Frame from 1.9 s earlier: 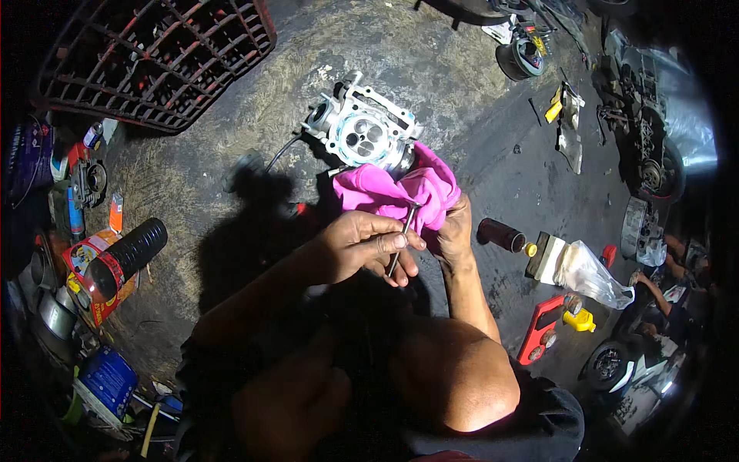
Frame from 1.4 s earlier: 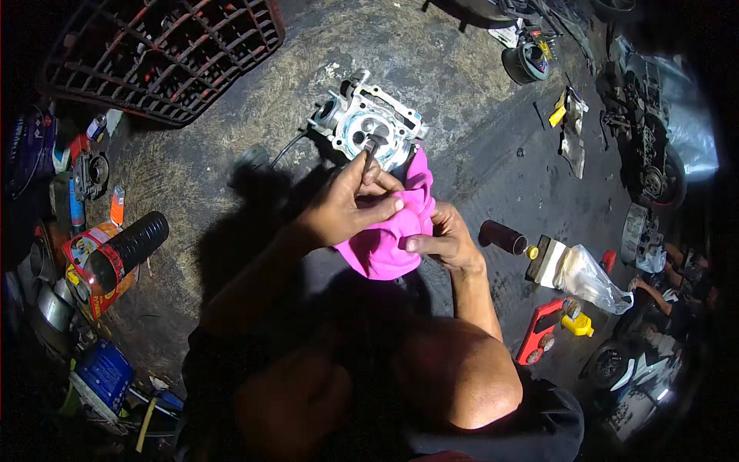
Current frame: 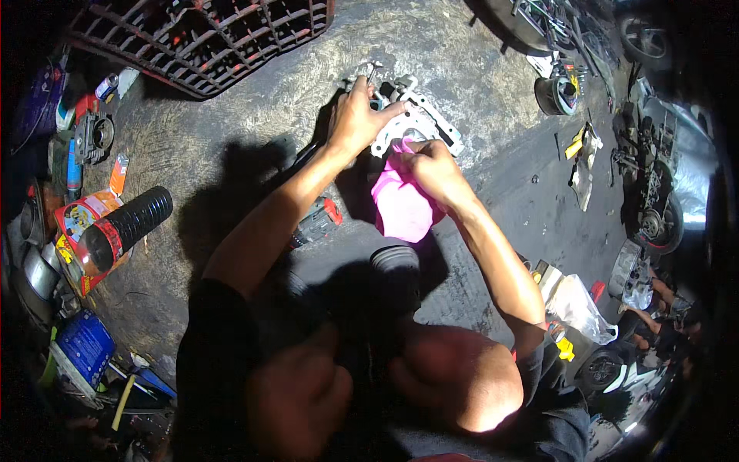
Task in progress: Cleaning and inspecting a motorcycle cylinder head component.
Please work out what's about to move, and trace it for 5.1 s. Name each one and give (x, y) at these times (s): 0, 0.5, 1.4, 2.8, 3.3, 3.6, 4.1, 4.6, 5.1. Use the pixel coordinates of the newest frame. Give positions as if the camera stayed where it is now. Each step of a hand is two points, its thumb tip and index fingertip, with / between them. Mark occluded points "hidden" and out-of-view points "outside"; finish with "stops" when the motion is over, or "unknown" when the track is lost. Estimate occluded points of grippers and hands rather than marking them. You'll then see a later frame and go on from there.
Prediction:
pink cloth: (403, 202) (460, 168) (358, 206) (401, 189) (414, 203) (419, 188) (435, 216) (429, 151) (410, 152)
silver motorcycle cylinder head: (410, 122) (412, 128) (420, 146) (418, 141) (405, 136) (415, 136) (412, 142) (410, 136) (404, 137)
right hand: (402, 157)/(401, 163) (400, 174)/(405, 171) (348, 194)/(347, 182) (417, 196)/(413, 173) (426, 186)/(428, 190) (437, 184)/(423, 167) (431, 212)/(434, 200) (437, 162)/(434, 150) (384, 180)/(409, 160)

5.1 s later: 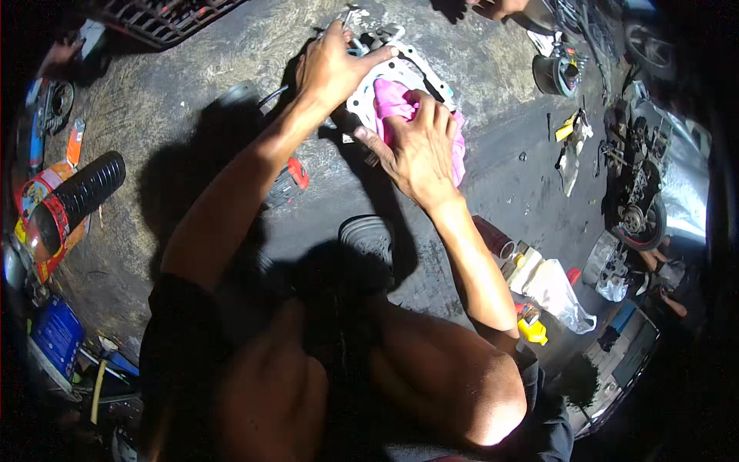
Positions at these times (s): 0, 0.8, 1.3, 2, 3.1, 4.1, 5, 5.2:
pink cloth: (398, 107) (449, 147) (414, 123) (437, 134) (456, 138) (446, 158) stops
metal engine valve: (348, 18) (350, 20) (348, 22) (343, 20) (330, 22) stops
left hand: (395, 54)/(348, 38) (399, 57)/(350, 38) (398, 58)/(346, 37) (391, 57)/(342, 41) (380, 54)/(327, 39) (384, 55)/(332, 40) stops
right hand: (364, 138)/(395, 117) (445, 126)/(452, 120) (422, 140)/(401, 119) (399, 144)/(389, 117) (396, 142)/(383, 124) (383, 143)/(388, 128) stops

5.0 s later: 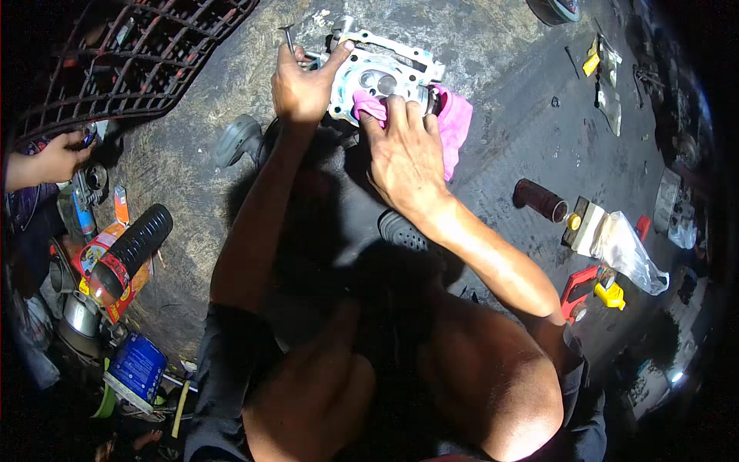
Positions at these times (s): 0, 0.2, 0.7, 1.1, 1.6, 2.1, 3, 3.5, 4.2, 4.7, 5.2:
pink cloth: (450, 125) (447, 125) (393, 91) (400, 90) (435, 187) (443, 157) (448, 162) (445, 152) (452, 147) (571, 130) (532, 128)
metal engine valve: (290, 40) (287, 38) (295, 35) (298, 36) (281, 52) (396, 160) (418, 180) (438, 187) (450, 184) (346, 102) (362, 107)
left hand: (350, 49)/(302, 56) (349, 46)/(301, 54) (356, 50)/(306, 55) (357, 48)/(308, 51) (322, 56)/(299, 55) (398, 159)/(416, 172) (425, 196)/(440, 190) (448, 211)/(442, 214) (452, 211)/(462, 202) (348, 104)/(371, 112) (370, 119)/(391, 126)
right hand: (377, 132)/(374, 118) (372, 132)/(375, 118) (394, 115)/(388, 97) (405, 117)/(399, 107) (473, 214)/(446, 196) (478, 163)/(466, 148) (468, 161)/(448, 129) (456, 163)/(455, 156) (474, 158)/(468, 131) (637, 149)/(617, 103) unknown

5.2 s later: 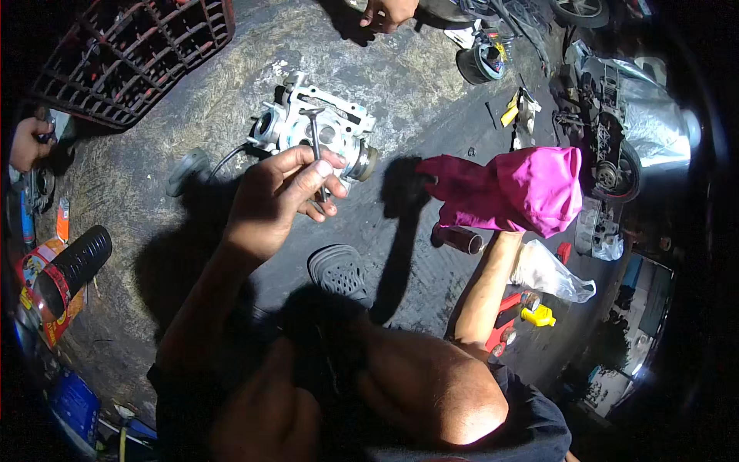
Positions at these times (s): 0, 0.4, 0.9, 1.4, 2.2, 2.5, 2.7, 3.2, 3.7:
pink cloth: (452, 173) (424, 174) (391, 155) (366, 143) (357, 157) (355, 154) (352, 155) (319, 253) (319, 253)
metal engine valve: (316, 150) (247, 119) (251, 118) (261, 109) (260, 112) (262, 110) (263, 109) (287, 152) (328, 180)
left hand: (324, 161)/(337, 168) (245, 124)/(268, 132) (252, 122)/(268, 130) (266, 121)/(273, 128) (265, 123)/(272, 131) (266, 123)/(275, 131) (267, 123)/(275, 130) (286, 171)/(286, 159) (312, 192)/(314, 182)

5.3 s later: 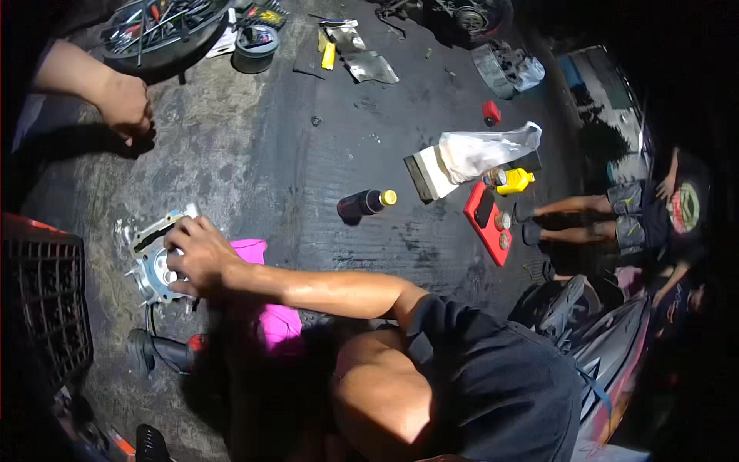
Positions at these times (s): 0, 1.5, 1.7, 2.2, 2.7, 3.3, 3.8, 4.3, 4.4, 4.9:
pink cloth: (273, 312) (286, 315) (287, 316) (281, 307) (272, 290) (213, 217) (225, 232) (236, 259) (231, 254) (272, 255)
metal engine valve: hidden (188, 256) (169, 263) stops
silver motorcycle cylinder head: (164, 261) (164, 261) (164, 261) (164, 261) (164, 261) (170, 251) (174, 243) (176, 236) (174, 235) (186, 231)
left hand: (291, 288)/(289, 279) (274, 313)/(270, 303) (276, 316)/(269, 305) (269, 310)/(260, 298) (273, 316)/(268, 302) (198, 281)/(188, 278) (175, 261)/(174, 258) (172, 255)/(172, 254) (173, 255)/(170, 254) (174, 278)/(185, 276)
right hand: (175, 289)/(172, 269) (218, 278)/(197, 247) (213, 281)/(194, 247) (230, 253)/(229, 230) (296, 327)/(296, 312) (193, 262)/(173, 240) (208, 259)/(173, 237) (203, 239)/(167, 217) (202, 248)/(165, 229) (285, 257)/(262, 246)

